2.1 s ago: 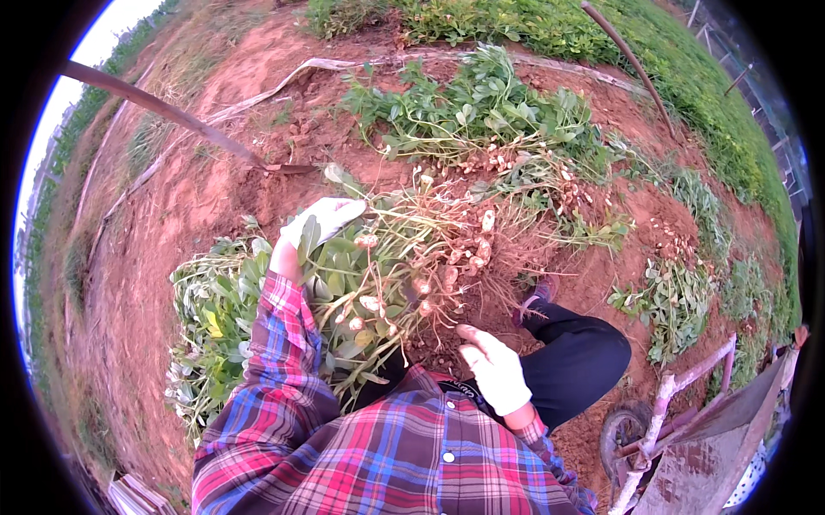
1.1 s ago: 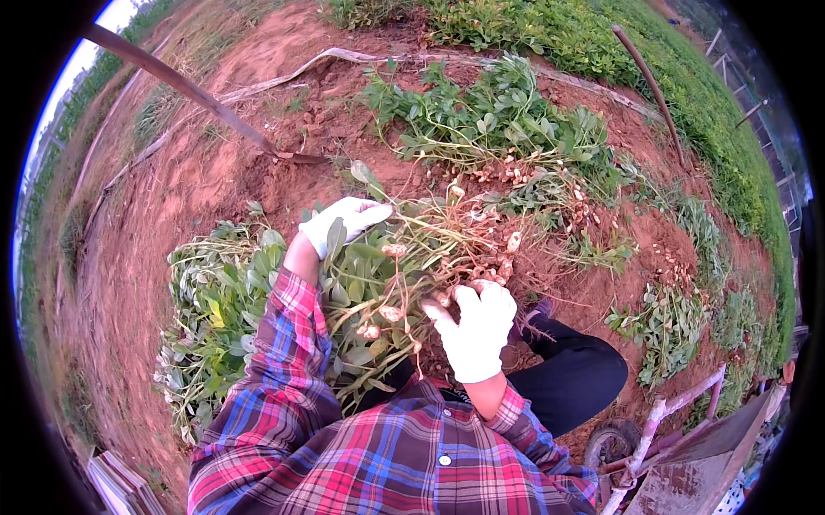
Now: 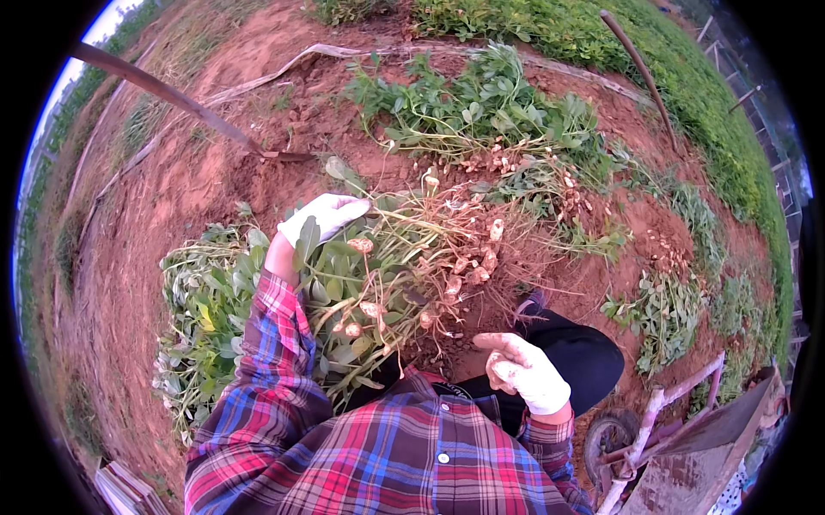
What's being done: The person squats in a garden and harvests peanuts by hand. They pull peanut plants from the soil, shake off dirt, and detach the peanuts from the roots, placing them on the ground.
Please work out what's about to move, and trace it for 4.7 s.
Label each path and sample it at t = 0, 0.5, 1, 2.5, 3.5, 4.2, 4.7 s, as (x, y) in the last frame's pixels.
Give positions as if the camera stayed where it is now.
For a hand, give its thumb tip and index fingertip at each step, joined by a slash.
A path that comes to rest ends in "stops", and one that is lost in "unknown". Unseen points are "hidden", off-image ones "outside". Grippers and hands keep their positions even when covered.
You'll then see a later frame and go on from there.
uprooted peanut plant bunch: (391, 261) (391, 263) (391, 263) (389, 264) (385, 264) (369, 264) (384, 262)
peanut pod: (361, 245) (360, 246) (365, 247) (368, 247) (368, 262) (356, 260) (464, 277)
right hand: (504, 363)/(485, 336) (734, 470)/(744, 466) (422, 337)/(427, 302) (738, 457)/(747, 457) (403, 314)/(391, 309) (372, 264)/(390, 243) (440, 285)/(430, 266)

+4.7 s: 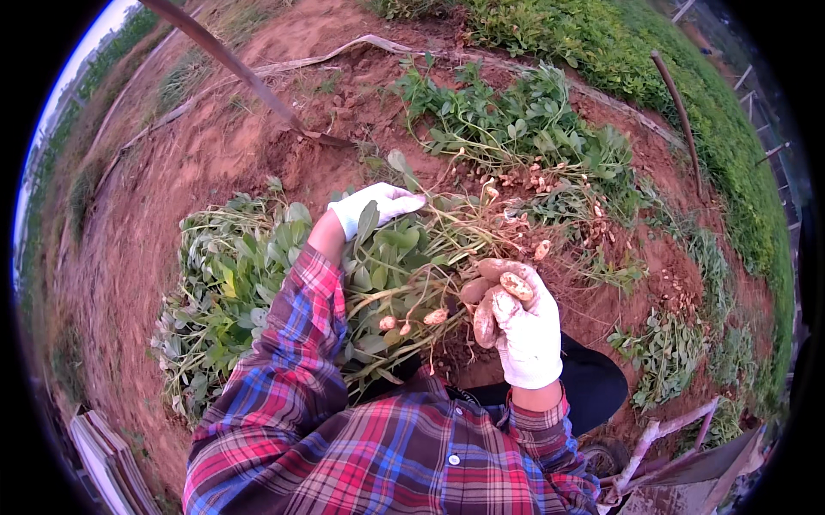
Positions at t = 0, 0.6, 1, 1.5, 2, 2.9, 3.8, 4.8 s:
uprooted peanut plant bunch: (425, 260) (431, 263) (427, 262) (425, 262) (427, 262) (421, 263) (423, 267) (427, 277)
peanut pod: (517, 285) (560, 352) hidden hidden hidden hidden hidden hidden
right hand: (497, 288)/(485, 270) (553, 363)/(544, 329) (716, 506)/(729, 479) (398, 338)/(393, 316) (457, 320)/(439, 309) (683, 406)/(681, 383) (484, 320)/(486, 298) (492, 327)/(484, 318)

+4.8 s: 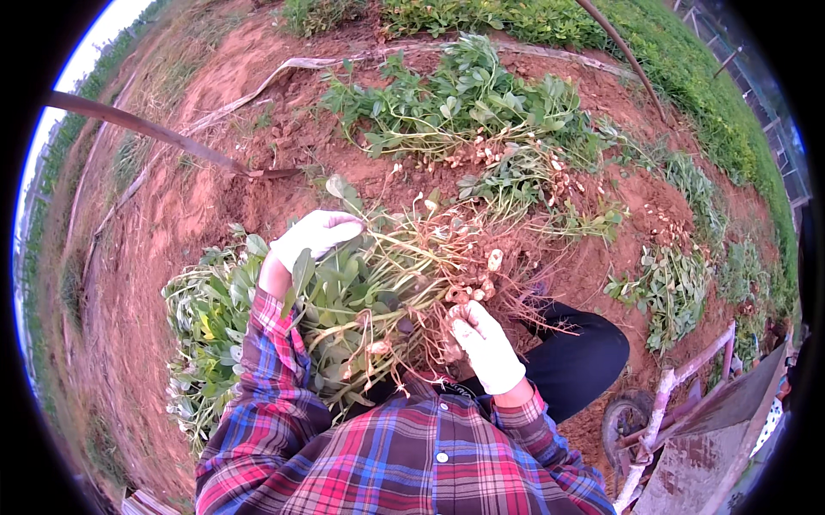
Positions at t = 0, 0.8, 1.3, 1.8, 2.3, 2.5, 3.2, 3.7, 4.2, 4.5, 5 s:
uprooted peanut plant bunch: (384, 286) (381, 274) (380, 277) (376, 274) (374, 273) (380, 270) stops
left hand: (359, 228)/(362, 228) (352, 220)/(352, 222) (351, 224)/(351, 226) (347, 222)/(349, 224) (343, 222)/(344, 224) (350, 219)/(351, 220) (349, 222)/(351, 226) (348, 222)/(349, 226) (347, 221)/(350, 223) (352, 218)/(353, 221) (354, 223)/(355, 225)
right hand: (455, 321)/(447, 314) (721, 380)/(722, 349) (468, 305)/(478, 289) (472, 299)/(482, 288) (711, 400)/(711, 371) unknown

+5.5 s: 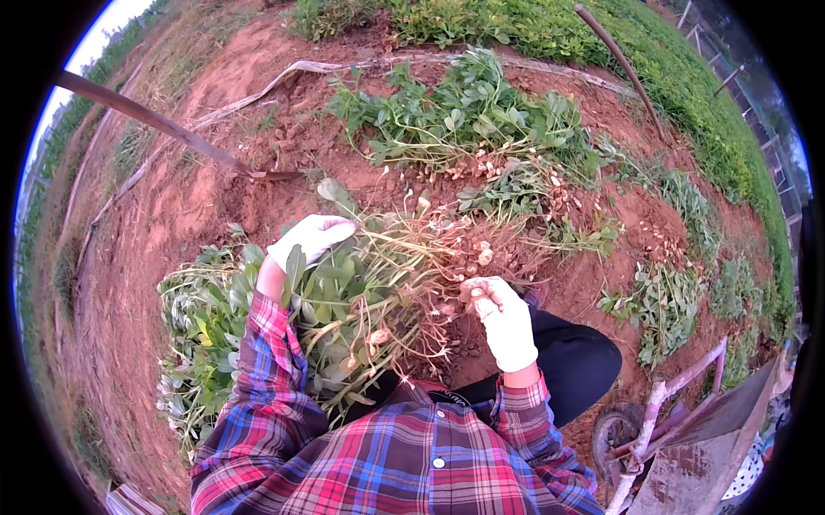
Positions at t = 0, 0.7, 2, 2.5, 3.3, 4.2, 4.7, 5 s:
right hand: (473, 300)/(466, 287) (609, 345)/(598, 342) (540, 255)/(523, 265) (748, 426)/(757, 393) (465, 296)/(482, 280) (460, 310)/(469, 299) (479, 313)/(475, 300) (620, 349)/(620, 328)

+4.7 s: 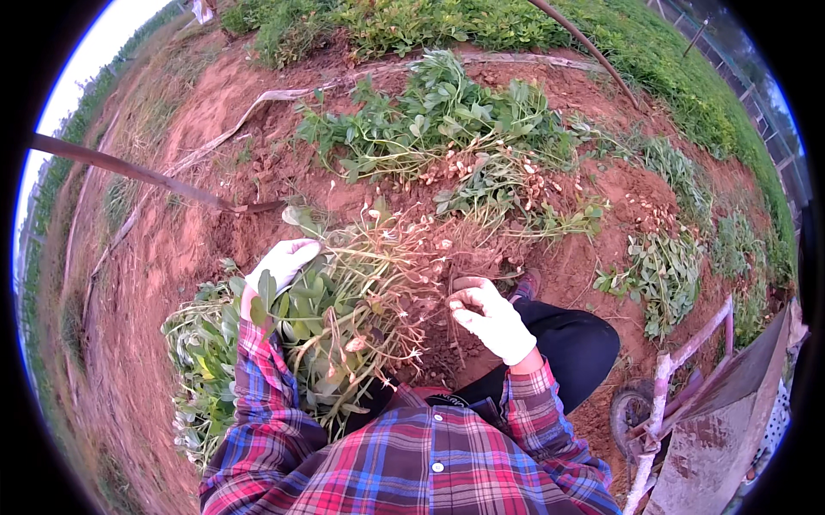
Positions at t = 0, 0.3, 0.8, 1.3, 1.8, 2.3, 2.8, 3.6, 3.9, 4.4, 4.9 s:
uprooted peanut plant bunch: (352, 291) (350, 291) (349, 288) (350, 290) (351, 292) (351, 293) (351, 292) (349, 293) (353, 296) (323, 319) (336, 328)
left hand: (318, 246)/(322, 247) (317, 248)/(321, 248) (316, 245)/(323, 248) (317, 248)/(323, 250) (317, 248)/(324, 250) (318, 248)/(324, 250) (318, 247)/(325, 249) (314, 245)/(322, 246) (326, 288)/(335, 256) (327, 405)/(320, 330) (363, 331)/(339, 229)
right hand: (457, 313)/(451, 301) (606, 329)/(604, 308) (601, 325)/(585, 310) (428, 280)/(443, 276) (434, 293)/(439, 286) (434, 289)/(438, 287) (478, 284)/(474, 278) (481, 343)/(459, 344) (421, 297)/(381, 298) (371, 313)/(358, 306) (366, 327)/(360, 304)

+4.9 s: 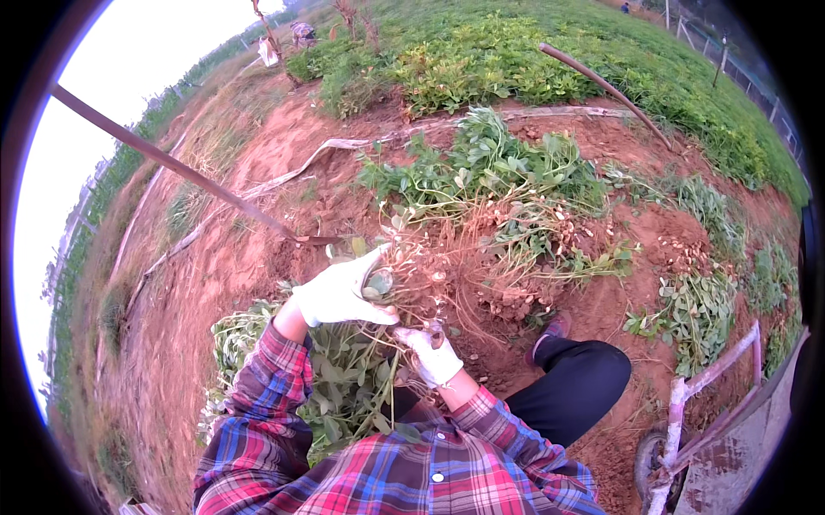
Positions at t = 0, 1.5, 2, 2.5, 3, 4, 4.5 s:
uprooted peanut plant bunch: (374, 324) (408, 307) stops
left hand: (394, 321)/(387, 245) (426, 312)/(415, 257) (428, 313)/(421, 261) (423, 309)/(414, 263) (420, 303)/(416, 265) (420, 317)/(419, 270) (419, 314)/(416, 269)
right hand: (400, 331)/(398, 314) (456, 293)/(477, 283) (474, 298)/(481, 288) (586, 330)/(594, 315) unknown

